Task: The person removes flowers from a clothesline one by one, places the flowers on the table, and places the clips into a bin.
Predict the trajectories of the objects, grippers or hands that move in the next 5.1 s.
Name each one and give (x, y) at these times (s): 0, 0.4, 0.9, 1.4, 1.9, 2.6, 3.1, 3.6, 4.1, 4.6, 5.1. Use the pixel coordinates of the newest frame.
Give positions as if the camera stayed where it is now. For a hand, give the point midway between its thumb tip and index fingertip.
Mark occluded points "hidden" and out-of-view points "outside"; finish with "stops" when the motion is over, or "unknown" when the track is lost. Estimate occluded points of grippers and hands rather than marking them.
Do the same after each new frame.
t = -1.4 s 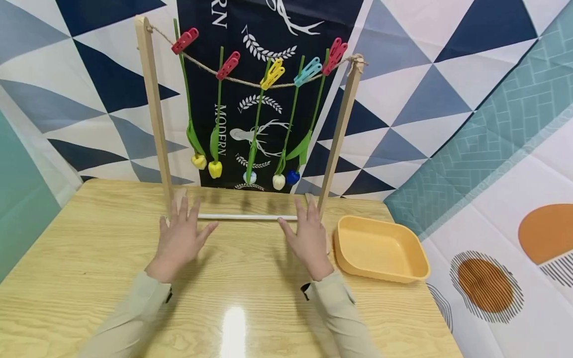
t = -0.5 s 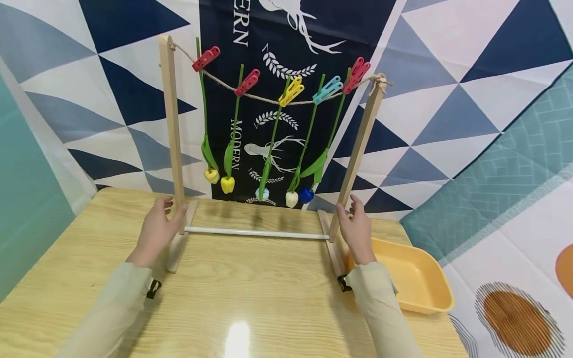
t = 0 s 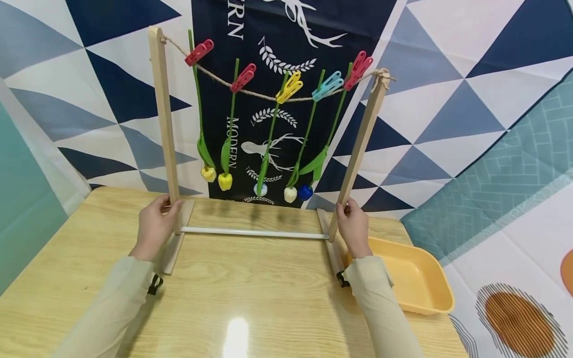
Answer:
wooden clothesline rack: (255, 233) (254, 232) (255, 239) (256, 242) (255, 246) stops
pale yellow tulip: (201, 134) (201, 134) (201, 134) (201, 134) (201, 134) (201, 134) (201, 134) (201, 134) (192, 141) (193, 140) (196, 138)
left hand: (188, 199) (187, 200) (186, 203) (186, 207) (179, 203) (198, 171) (214, 130) (210, 102) (209, 89) (212, 93) (212, 94)
right hand: (348, 202) (348, 204) (352, 211) (354, 214) (360, 209) (330, 190) (264, 147) (227, 75) (213, 43) (215, 48) (207, 50)

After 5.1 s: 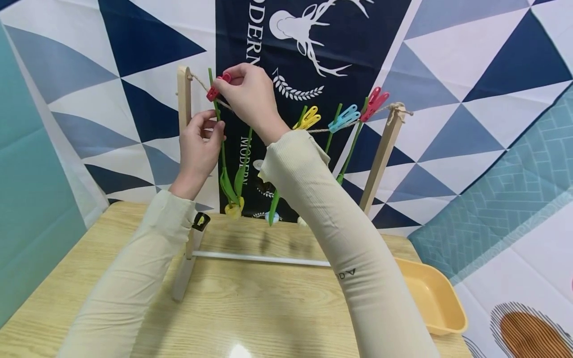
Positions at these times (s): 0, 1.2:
pale yellow tulip: (223, 159) (210, 167)
red clothespin: (219, 87) (235, 79)
left hand: (231, 118) (228, 129)
right hand: (229, 80) (253, 69)

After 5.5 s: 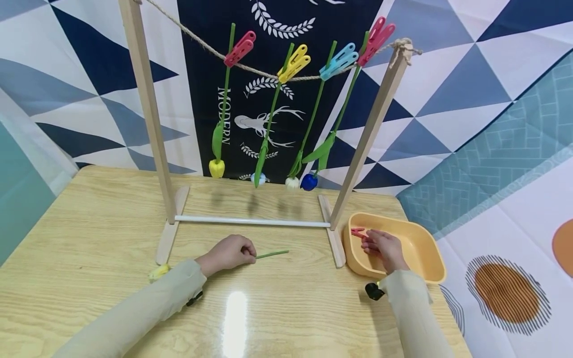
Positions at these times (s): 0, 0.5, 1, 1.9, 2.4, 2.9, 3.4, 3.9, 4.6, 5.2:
pale yellow tulip: (226, 262) (213, 271) stops
bright yellow tulip: (220, 124) (220, 124) (220, 124) (220, 124) (220, 124) (220, 124) (221, 127) (220, 128) (216, 131) (209, 136)
left hand: (265, 260) (260, 254) (246, 221) (232, 152) (230, 124) (234, 106) (241, 96) (240, 99) (236, 103) (231, 103)
right hand: (378, 231) (377, 223) (360, 208) (311, 175) (280, 132) (268, 72) (268, 36) (254, 35) (246, 45) (255, 40)

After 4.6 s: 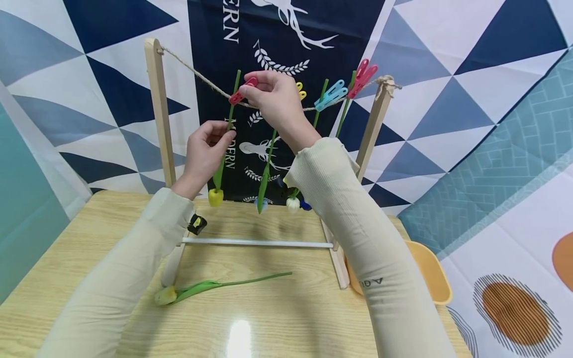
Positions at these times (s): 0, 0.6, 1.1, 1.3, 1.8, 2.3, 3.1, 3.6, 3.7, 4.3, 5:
bright yellow tulip: (223, 155) (217, 159) (208, 161) (206, 168) (203, 190) (206, 213) (207, 248) (212, 261) (213, 264) (216, 269) (217, 273)
red clothespin: (243, 91) (246, 87) (242, 81) (248, 82) (275, 111) (309, 154) (360, 210) (370, 231) (369, 236) (364, 252) (360, 255)
left hand: (242, 130) (237, 131) (228, 135) (226, 141) (232, 167) (243, 195) (249, 236) (251, 253) (252, 257) (258, 268) (258, 272)
right hand: (250, 83) (258, 79) (256, 72) (264, 74) (292, 104) (326, 148) (375, 208) (384, 230) (384, 236) (379, 247) (368, 252)

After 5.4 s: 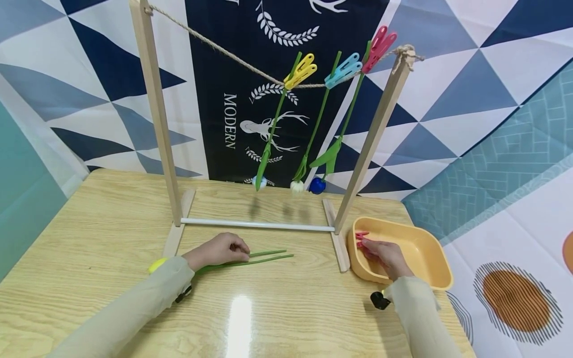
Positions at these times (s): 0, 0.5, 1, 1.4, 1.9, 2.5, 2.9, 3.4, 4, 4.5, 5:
left hand: (258, 257) (257, 258) (255, 254) (251, 244) (255, 210) (270, 162) (276, 137) (284, 118) (291, 118) (287, 119) (284, 122)
right hand: (370, 241) (376, 244) (383, 234) (370, 220) (353, 199) (332, 146) (326, 115) (324, 79) (320, 63) (313, 64) (314, 69)

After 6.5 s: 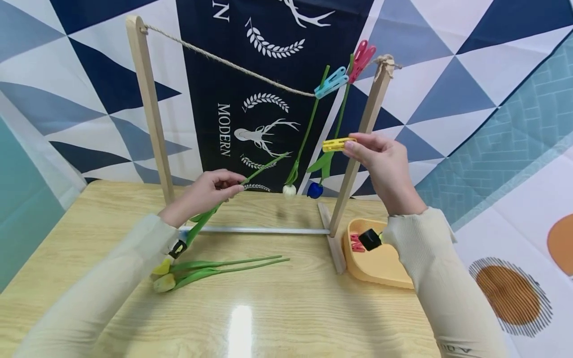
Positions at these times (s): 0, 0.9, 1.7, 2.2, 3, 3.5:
light blue tulip: (215, 206) (211, 226) (212, 244) (211, 248) stops
yellow clothespin: (338, 144) (364, 203) (367, 239) (361, 246) (360, 252) (358, 252)
left hand: (253, 185) (250, 218) (251, 241) (253, 243) (254, 251) (252, 252)
right hand: (355, 138) (379, 200) (385, 237) (377, 242) (369, 248) (366, 248)

